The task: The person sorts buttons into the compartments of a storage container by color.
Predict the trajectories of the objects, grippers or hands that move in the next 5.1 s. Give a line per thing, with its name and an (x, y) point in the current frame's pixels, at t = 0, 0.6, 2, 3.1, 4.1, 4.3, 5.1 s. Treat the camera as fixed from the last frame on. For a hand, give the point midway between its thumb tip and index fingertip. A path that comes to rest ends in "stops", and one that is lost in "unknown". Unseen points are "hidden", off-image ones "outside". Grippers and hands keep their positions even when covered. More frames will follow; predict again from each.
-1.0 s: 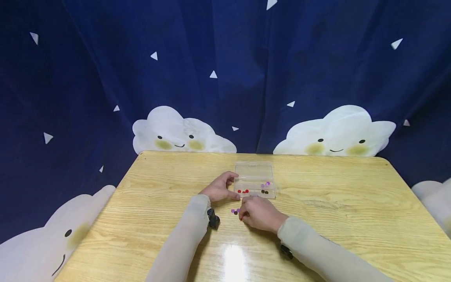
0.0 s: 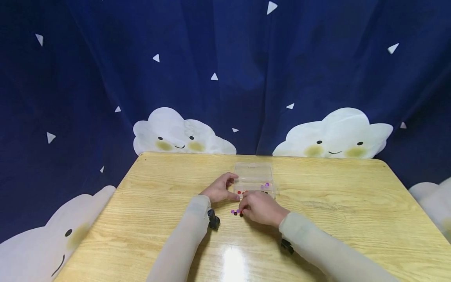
red button: (241, 213) (247, 204) (254, 185) (247, 188) (245, 190) stops
right hand: (243, 212) (250, 203) (256, 185) (250, 188) (248, 189) (247, 189) (243, 205)

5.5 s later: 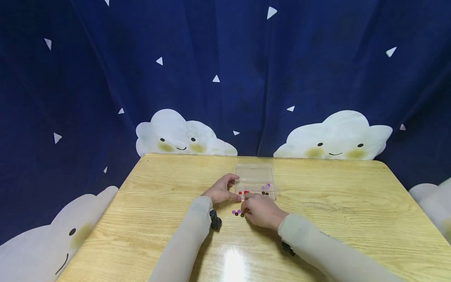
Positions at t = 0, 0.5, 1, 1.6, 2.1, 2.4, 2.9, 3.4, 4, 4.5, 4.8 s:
dark brown button: (242, 215) (242, 215) (241, 215) (241, 215) (242, 215) (242, 215) (246, 211) (251, 203) (269, 188) (274, 182) (271, 184)
right hand: (246, 214) (245, 214) (244, 214) (244, 214) (245, 215) (245, 214) (249, 210) (255, 202) (272, 187) (278, 182) (275, 183)

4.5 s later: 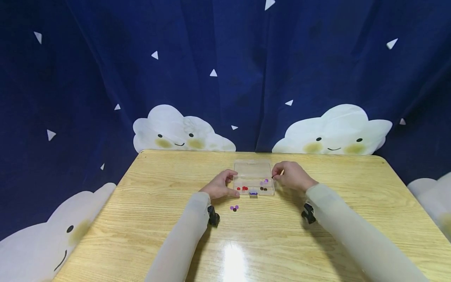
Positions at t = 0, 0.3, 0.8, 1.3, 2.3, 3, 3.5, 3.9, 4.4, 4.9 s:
dark brown button: (272, 178) (270, 180) (269, 185) (268, 189) hidden (269, 189) stops
right hand: (276, 178) (274, 179) (272, 183) (267, 185) (249, 203) (242, 206) stops

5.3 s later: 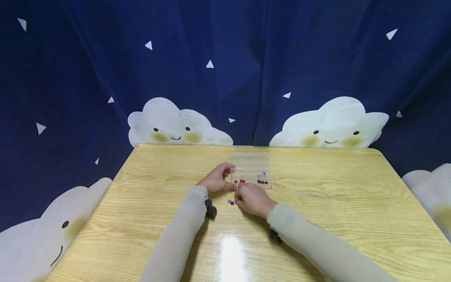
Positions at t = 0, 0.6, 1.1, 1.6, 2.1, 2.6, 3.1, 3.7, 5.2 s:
purple button: (236, 201) (241, 201) (247, 196) (256, 187) (264, 178) (268, 170) (266, 171) (265, 173) hidden
right hand: (240, 203) (244, 200) (250, 195) (259, 187) (267, 178) (271, 170) (269, 171) (268, 172) (248, 189)

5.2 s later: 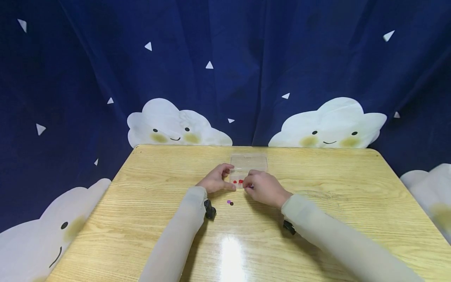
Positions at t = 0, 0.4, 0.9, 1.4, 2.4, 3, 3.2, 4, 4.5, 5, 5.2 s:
dark brown button: (232, 204) (232, 204) (232, 204) (231, 204) (230, 204) (231, 204) (231, 203) (235, 201) (239, 191) (246, 182) (250, 180)
right hand: (247, 189) (240, 201) (235, 203) (234, 204) (234, 204) (233, 204) (233, 203) (239, 200) (243, 192) (248, 182) (253, 179)

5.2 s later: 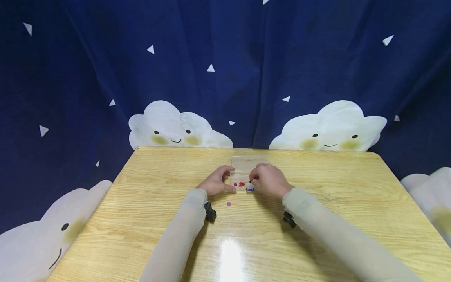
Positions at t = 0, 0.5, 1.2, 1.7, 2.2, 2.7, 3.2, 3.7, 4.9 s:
dark brown button: (250, 182) (259, 177) (262, 179) (262, 180) (263, 182) stops
right hand: (254, 181) (262, 178) (265, 180) (265, 180) (267, 181) (265, 181) (252, 189) (234, 205) (232, 205)

